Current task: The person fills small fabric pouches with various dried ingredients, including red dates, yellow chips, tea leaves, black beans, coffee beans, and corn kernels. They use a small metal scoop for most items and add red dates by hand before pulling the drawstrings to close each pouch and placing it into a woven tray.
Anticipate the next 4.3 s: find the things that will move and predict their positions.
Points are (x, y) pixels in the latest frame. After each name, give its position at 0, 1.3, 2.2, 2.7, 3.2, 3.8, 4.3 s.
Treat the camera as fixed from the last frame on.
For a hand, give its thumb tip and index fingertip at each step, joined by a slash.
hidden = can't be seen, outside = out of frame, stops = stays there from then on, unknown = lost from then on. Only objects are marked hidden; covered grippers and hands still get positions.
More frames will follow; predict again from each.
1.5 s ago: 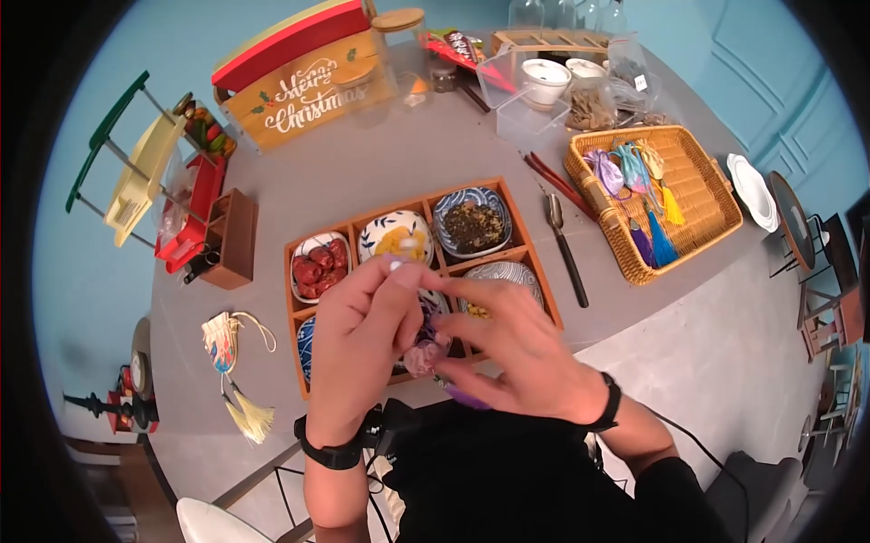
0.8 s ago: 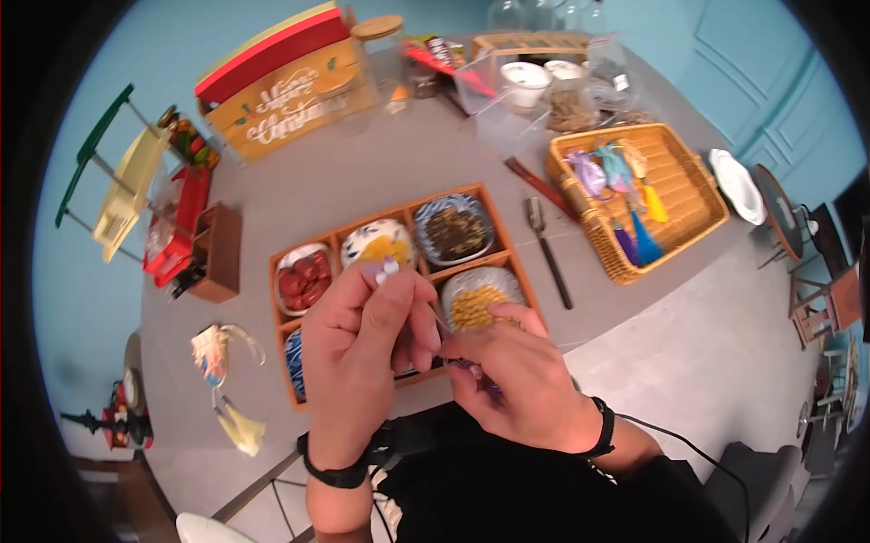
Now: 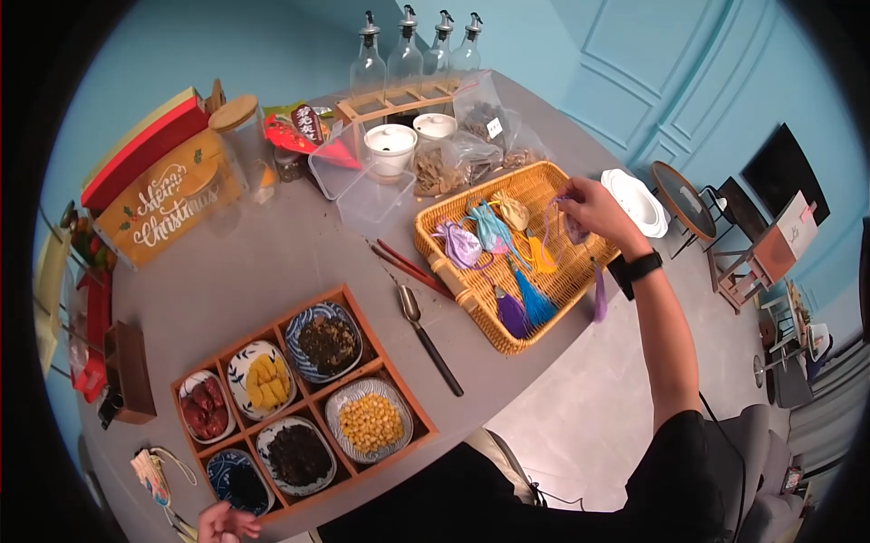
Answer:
pink pouch with purple tassel: (575, 224) (535, 202) stops
beige pouch with colorful print: (151, 475) (151, 475) (120, 492) outside outside (291, 534) (260, 512)
left hand: (228, 536)/(229, 506) outside/(180, 538) (134, 528)/(133, 527) outside outside (263, 535)/(264, 530) (232, 498)/(246, 494)
right hand: (562, 203)/(563, 200) (546, 349)/(538, 327) (499, 396)/(491, 378) outside/(354, 542) outside (291, 535)/(299, 519) (279, 519)/(247, 491)

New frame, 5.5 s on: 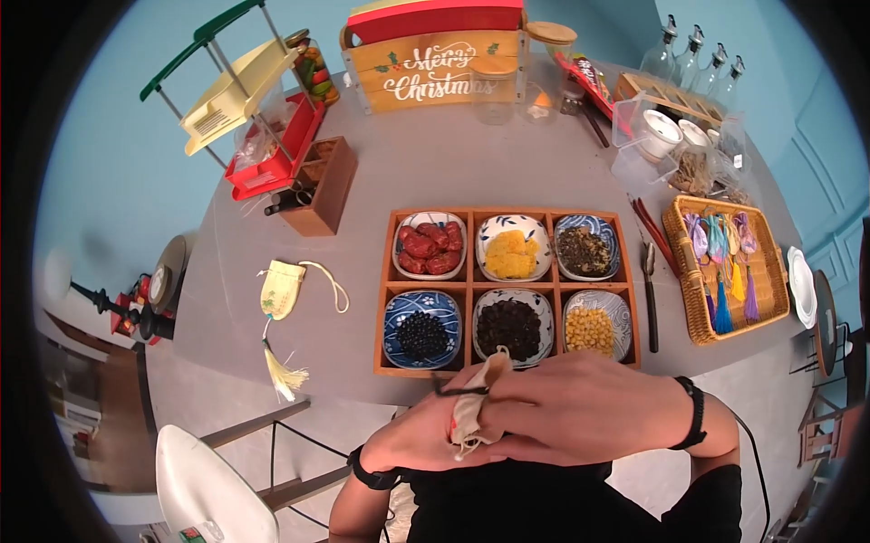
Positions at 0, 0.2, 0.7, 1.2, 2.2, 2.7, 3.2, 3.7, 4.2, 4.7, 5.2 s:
beige pouch with colorful print: (472, 405) (470, 413) (467, 416) (465, 410) (426, 381) (444, 380) (410, 393) (425, 394) (420, 391) (439, 392) (447, 389)
bunch of yellow chips: hidden hidden hidden hidden (509, 243) (434, 367) (414, 388) (424, 391) (422, 392) (429, 388) hidden
bunch of yellow chips: hidden hidden hidden hidden hidden hidden hidden (502, 251) (499, 257) (507, 243) (444, 392)
left hand: (501, 456)/(512, 390) (489, 457)/(497, 376) (474, 464)/(479, 376) (470, 449)/(476, 374) (443, 413)/(423, 352) (478, 409)/(462, 341) (447, 414)/(428, 357) (457, 407)/(443, 367) (453, 404)/(438, 362) (463, 404)/(440, 354) (466, 407)/(455, 356)
right hand: (505, 448)/(509, 424) (501, 464)/(500, 441) (530, 459)/(529, 432) (524, 440)/(495, 426) (522, 247)/(516, 234) (485, 352)/(478, 333) (531, 260)/(518, 246) (518, 270)/(512, 250) (511, 268)/(501, 249) (528, 255)/(524, 246) (494, 301)/(477, 280)

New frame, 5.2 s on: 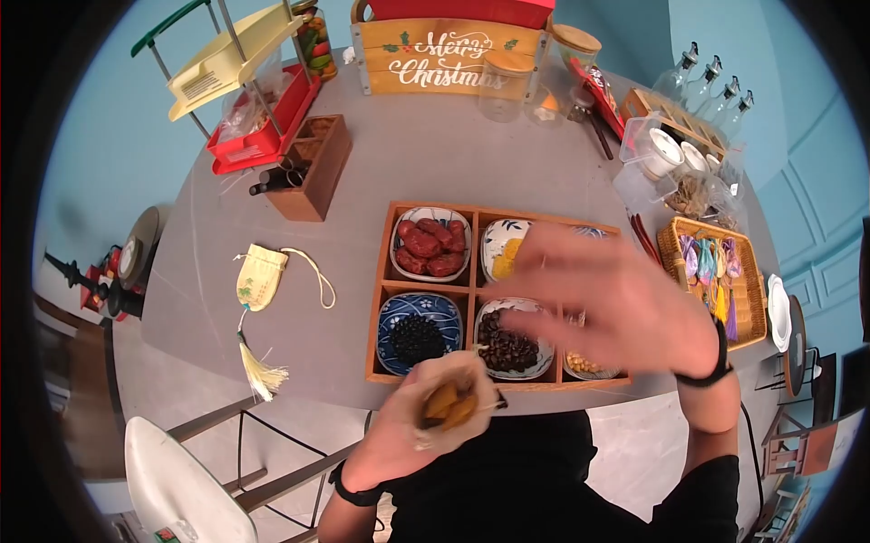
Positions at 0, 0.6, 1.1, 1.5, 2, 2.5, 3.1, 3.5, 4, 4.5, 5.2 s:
beige pouch with colorful print: (451, 402) (429, 409) (452, 411) (452, 402) (499, 394) (529, 394) (493, 370) (482, 382) (497, 379) (512, 378) (514, 365)
bunch of yellow chips: hidden (514, 258) (454, 416) (461, 402) (501, 393) (522, 396) hidden hidden hidden hidden hidden
left hand: (469, 420)/(462, 368) (454, 419)/(444, 376) (480, 422)/(467, 375) (493, 421)/(487, 366) (521, 416)/(510, 362) (534, 423)/(528, 368) (510, 388)/(506, 341) (492, 391)/(493, 361) (511, 395)/(513, 363) (463, 366)/(502, 351) (403, 335)/(429, 335)
right hand: (527, 321)/(510, 297) (531, 261)/(525, 249) (513, 408)/(488, 386) (540, 404)/(522, 385) (563, 395)/(555, 376) (581, 418)/(564, 397) (620, 364)/(626, 341) (597, 374)/(611, 381) (561, 386)/(567, 323) (560, 374)/(555, 372) (629, 340)/(629, 307)

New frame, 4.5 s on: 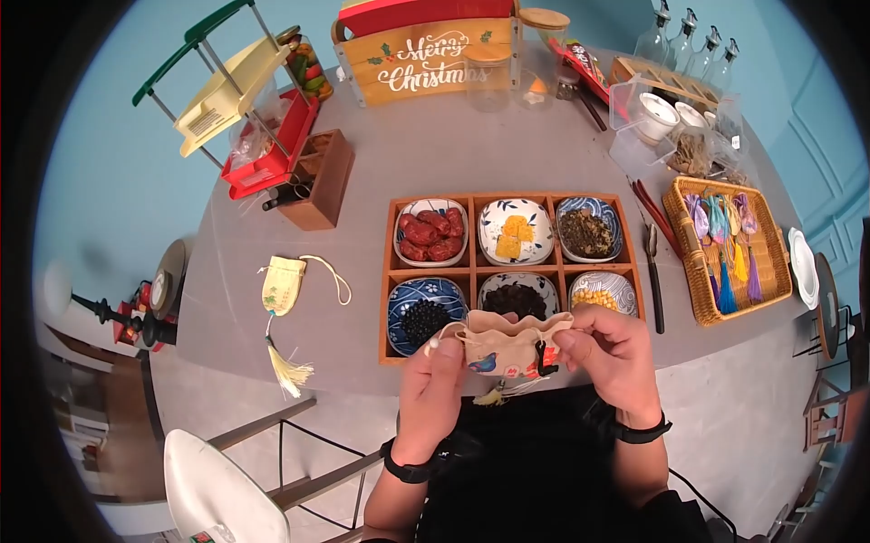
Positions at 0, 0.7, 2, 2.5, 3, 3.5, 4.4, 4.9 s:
beige pouch with colorful print: (508, 348) (507, 334) (572, 333) (613, 382) (780, 257) (764, 229) stops
left hand: (453, 335)/(494, 320) (395, 310)/(419, 308) (547, 316)/(557, 324) (600, 307)/(599, 315) (443, 304)/(451, 288) (396, 337)/(415, 356) (295, 324)/(306, 327) (277, 302)/(286, 301)
right hand: (556, 339)/(552, 338) (628, 300)/(625, 267) (574, 362)/(575, 317) (624, 388)/(637, 369) (779, 240)/(783, 243) (786, 239)/(779, 245) (808, 447)/(803, 432) unknown

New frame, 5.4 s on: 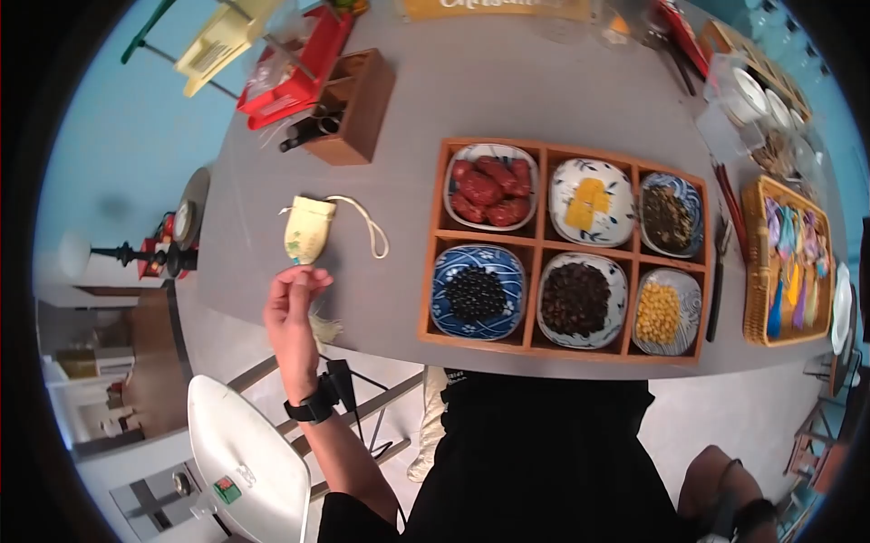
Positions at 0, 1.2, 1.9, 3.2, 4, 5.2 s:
pale yellow pouch with tassel: (307, 229) (309, 228) (316, 233) (445, 139) (580, 271) (477, 415)
left hand: (298, 274)/(309, 269) (316, 249)/(292, 229) (309, 257)/(301, 256) (415, 208)/(419, 185) (507, 296)/(506, 285) (470, 439)/(488, 365)

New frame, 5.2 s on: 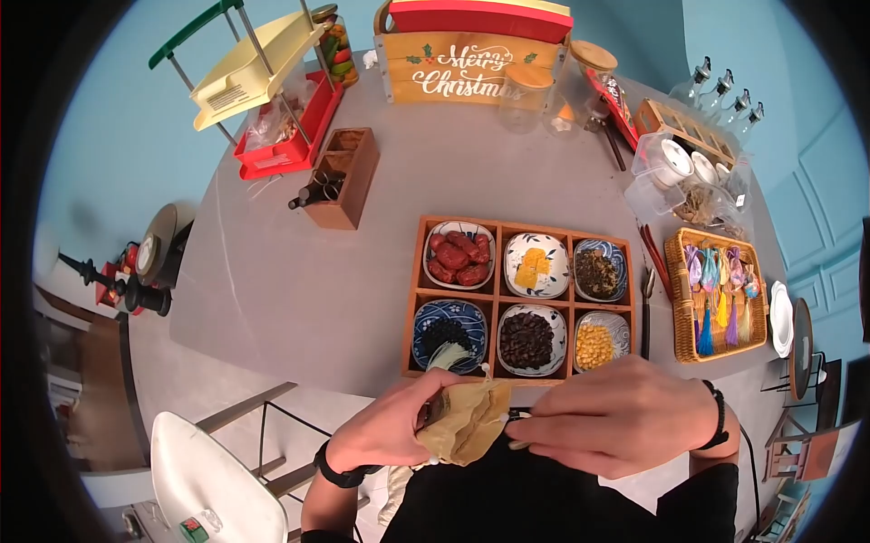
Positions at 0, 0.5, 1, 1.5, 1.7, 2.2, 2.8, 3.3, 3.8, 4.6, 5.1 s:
pale yellow pouch with tassel: (462, 421) (429, 424) (336, 417) (398, 369) (408, 379) (379, 384) (408, 391) (409, 409) (400, 400) (415, 400) (396, 400)
dried red date: hidden hidden (463, 251) (421, 328) (405, 345) (379, 375) (405, 382) hidden hidden hidden hidden
dried red date: hidden hidden hidden hidden (453, 242) (455, 241) (407, 355) (400, 368) (394, 378) (412, 390) hidden
dried red date: hidden hidden hidden hidden hidden hidden hidden hidden hidden (426, 337) (400, 377)
left hand: (455, 447)/(464, 387) (428, 461)/(446, 388) (344, 457)/(340, 371) (404, 408)/(395, 336) (433, 417)/(423, 343) (403, 435)/(395, 358) (412, 436)/(414, 355) (430, 441)/(438, 375) (424, 430)/(417, 373) (419, 416)/(418, 370) (430, 422)/(427, 387)
right hand: (546, 458)/(519, 430) (486, 449)/(468, 434) (466, 269)/(467, 244) (441, 329)/(437, 304) (438, 375)/(439, 363) (462, 248)/(464, 234) (444, 366)/(425, 349) (429, 403)/(436, 393) (431, 380)/(431, 368) (457, 337)/(445, 307) (419, 405)/(411, 382)

